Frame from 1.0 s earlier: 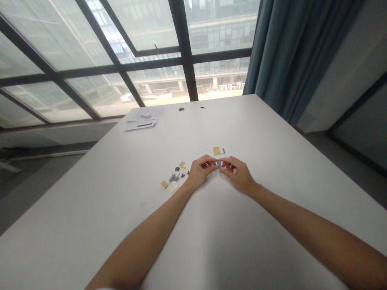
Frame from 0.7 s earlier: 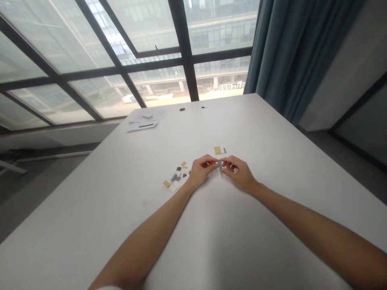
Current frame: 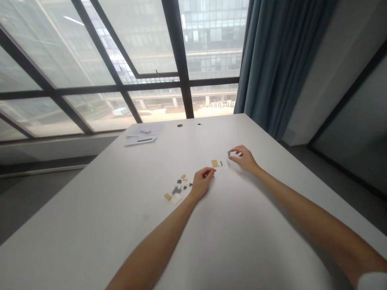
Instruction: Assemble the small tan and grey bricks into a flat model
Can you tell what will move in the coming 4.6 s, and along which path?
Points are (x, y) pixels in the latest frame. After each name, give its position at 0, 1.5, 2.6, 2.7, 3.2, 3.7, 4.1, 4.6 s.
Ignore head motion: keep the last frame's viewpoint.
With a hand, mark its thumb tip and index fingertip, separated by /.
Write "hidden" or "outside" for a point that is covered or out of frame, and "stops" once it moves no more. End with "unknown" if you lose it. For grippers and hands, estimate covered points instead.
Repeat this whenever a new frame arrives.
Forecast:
grey brick: (229, 154) (223, 163) stops
left hand: (213, 172)/(215, 172) (208, 168)/(209, 163) (208, 171)/(210, 165) (208, 171)/(210, 165) (208, 172)/(212, 168) (211, 172)/(214, 169) (184, 176)/(186, 173) (174, 186)/(176, 185)
right hand: (230, 157)/(229, 152) (225, 164)/(223, 161) (225, 164)/(223, 161) (224, 165)/(223, 161) (228, 160)/(225, 159) (231, 156)/(228, 155) (235, 165)/(231, 163) (226, 176)/(221, 176)

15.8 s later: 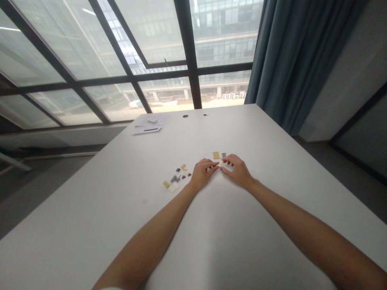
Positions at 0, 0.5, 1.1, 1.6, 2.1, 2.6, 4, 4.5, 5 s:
white brick: (220, 164) (220, 164) (220, 164) (220, 164) (220, 163) (236, 152) (228, 155) stops
right hand: (222, 167)/(222, 163) (222, 167)/(222, 162) (222, 167)/(222, 162) (222, 167)/(222, 162) (222, 167)/(221, 162) (236, 151)/(238, 148) (229, 157)/(228, 153) stops

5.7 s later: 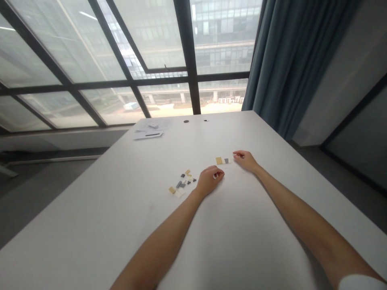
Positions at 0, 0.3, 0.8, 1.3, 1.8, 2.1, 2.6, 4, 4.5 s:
small tan brick: (188, 172) (188, 172) (187, 171) (189, 166) (213, 159) (224, 161) stops
left hand: (223, 174)/(224, 176) (210, 165)/(212, 165) (187, 171)/(190, 169) (188, 169)/(189, 168) (213, 161)/(211, 159) (222, 167)/(222, 164) (224, 166)/(224, 160) (223, 163)/(223, 160) (222, 162)/(223, 159)
right hand: (235, 156)/(233, 154) (237, 155)/(234, 155) (239, 153)/(235, 154) (240, 151)/(235, 153) (233, 157)/(231, 155) (227, 166)/(224, 160) (226, 164)/(224, 160) stops

